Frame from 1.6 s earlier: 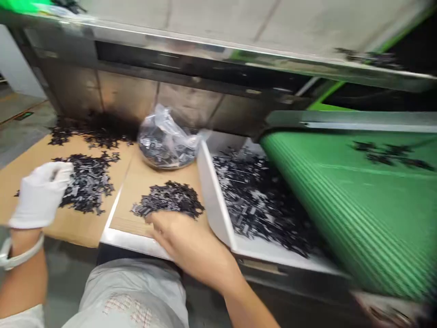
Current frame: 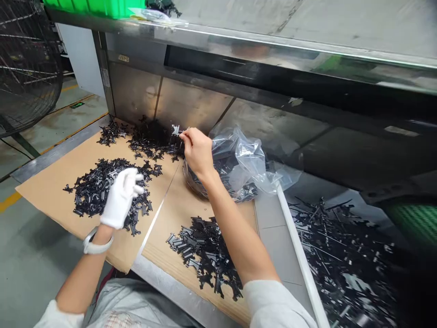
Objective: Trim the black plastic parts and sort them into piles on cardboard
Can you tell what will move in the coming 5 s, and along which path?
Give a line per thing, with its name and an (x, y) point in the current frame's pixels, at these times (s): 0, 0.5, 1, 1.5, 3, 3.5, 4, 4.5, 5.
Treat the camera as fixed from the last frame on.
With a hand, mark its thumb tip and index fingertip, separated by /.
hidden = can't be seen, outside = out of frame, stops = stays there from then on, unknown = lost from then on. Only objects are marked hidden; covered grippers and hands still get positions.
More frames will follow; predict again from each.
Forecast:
black plastic sprue with parts: (177, 133) (155, 169) (153, 169) (147, 174) (134, 175) (128, 181) (126, 183) (125, 187) (143, 204)
black plastic sprue with parts: (176, 143) (163, 174) (166, 171) (172, 196) (174, 193) stops
left hand: (136, 171)/(137, 171) (148, 165)/(153, 166) (148, 168)/(154, 162) (123, 173)/(144, 171) (113, 164)/(119, 171) (120, 161)/(126, 163) (117, 165)/(116, 159) (126, 167)/(125, 182) (138, 179)/(143, 185)
right hand: (180, 133)/(177, 142) (169, 174)/(166, 182) (161, 181)/(156, 188) (176, 192)/(175, 189) (139, 177)/(136, 182) (148, 191)/(135, 197) (149, 193)/(134, 200) (139, 194)/(129, 201) (150, 207)/(140, 212)

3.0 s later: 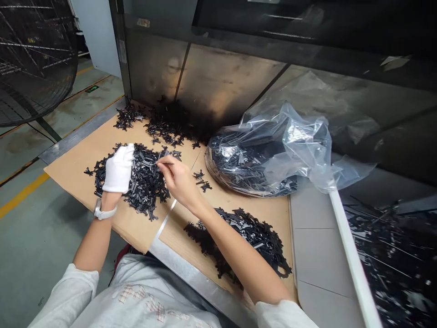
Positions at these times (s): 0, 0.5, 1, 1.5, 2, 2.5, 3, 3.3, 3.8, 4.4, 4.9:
black plastic sprue with parts: (156, 162) (148, 169) (147, 171) (145, 175) (162, 193) (195, 207) (193, 210) stops
black plastic sprue with parts: (202, 180) (202, 180) (202, 180) (202, 180) (202, 180) (202, 180) (202, 180) (193, 184) (183, 184) (184, 183) (175, 168)
left hand: (132, 150)/(137, 158) (139, 147)/(145, 150) (135, 151)/(133, 145) (144, 153)/(144, 169) (157, 166)/(163, 173) (141, 152)/(138, 165) (127, 152)/(127, 148) (130, 144)/(129, 146) (175, 167)/(172, 177) (139, 144)/(137, 156) (133, 140)/(141, 145)
right hand: (159, 164)/(156, 169) (168, 180)/(155, 186) (169, 182)/(153, 188) (159, 183)/(148, 189) (170, 197)/(159, 201) (202, 203)/(194, 209) (206, 196)/(198, 191) (195, 178)/(195, 177) (181, 186)/(181, 196) (193, 171)/(193, 181) (174, 164)/(177, 175)

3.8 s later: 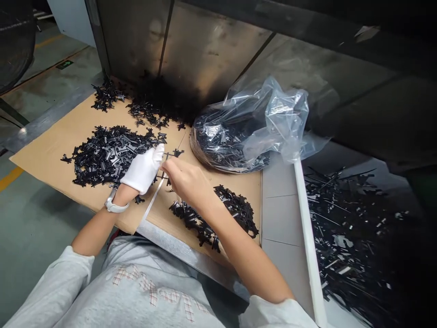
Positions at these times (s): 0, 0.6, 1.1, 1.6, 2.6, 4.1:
black plastic sprue with parts: (166, 162) (166, 159) (156, 143) (149, 151) (180, 175) (159, 144)
left hand: (159, 148)/(157, 159) (119, 125)/(119, 139) (111, 120)/(122, 125) (130, 134)/(135, 153) (106, 131)/(103, 136) unknown
right hand: (165, 166)/(166, 176) (177, 150)/(177, 160) (157, 143)/(161, 155) (157, 138)/(159, 152) (185, 170)/(183, 174) (178, 140)/(168, 145)

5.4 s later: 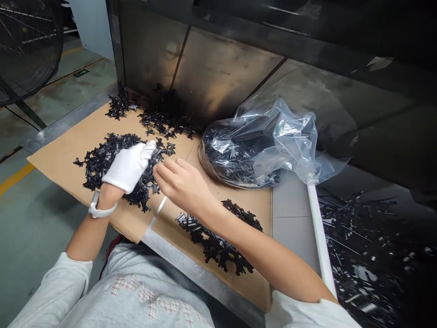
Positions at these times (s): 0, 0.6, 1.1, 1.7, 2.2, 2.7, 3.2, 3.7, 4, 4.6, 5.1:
black plastic sprue with parts: (154, 165) (191, 185) (190, 192) stops
black plastic sprue with parts: hidden hidden hidden (197, 119) (199, 115) (192, 149) (190, 156) (187, 161) (187, 162) (187, 158) (173, 148)
right hand: (160, 170)/(158, 183) (205, 191)/(196, 189) (199, 184)/(195, 186) (195, 108)/(200, 105) (208, 104)/(205, 109) (198, 137)/(203, 144) (203, 144)/(206, 152) (192, 150)/(197, 158) (189, 156)/(199, 158) (197, 143)/(199, 154) (181, 131)/(183, 146)

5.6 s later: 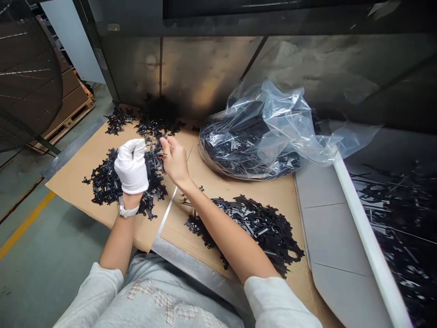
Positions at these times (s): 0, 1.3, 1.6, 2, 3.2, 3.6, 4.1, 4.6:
black plastic sprue with parts: (154, 153) (152, 154) (150, 151) (150, 153) (143, 161) (132, 161) (129, 157) (126, 154)
left hand: (136, 139)/(135, 143) (145, 146)/(143, 162) (140, 146)/(139, 162) (137, 148)/(143, 157) (129, 149)/(126, 147) (122, 146)/(121, 149) (123, 148)/(131, 147) unknown
right hand: (159, 138)/(163, 150) (149, 136)/(157, 150) (153, 138)/(156, 150) (157, 137)/(154, 143) (149, 155)/(150, 156) (142, 158)/(142, 164) (131, 164)/(136, 160) (136, 153)/(148, 156)

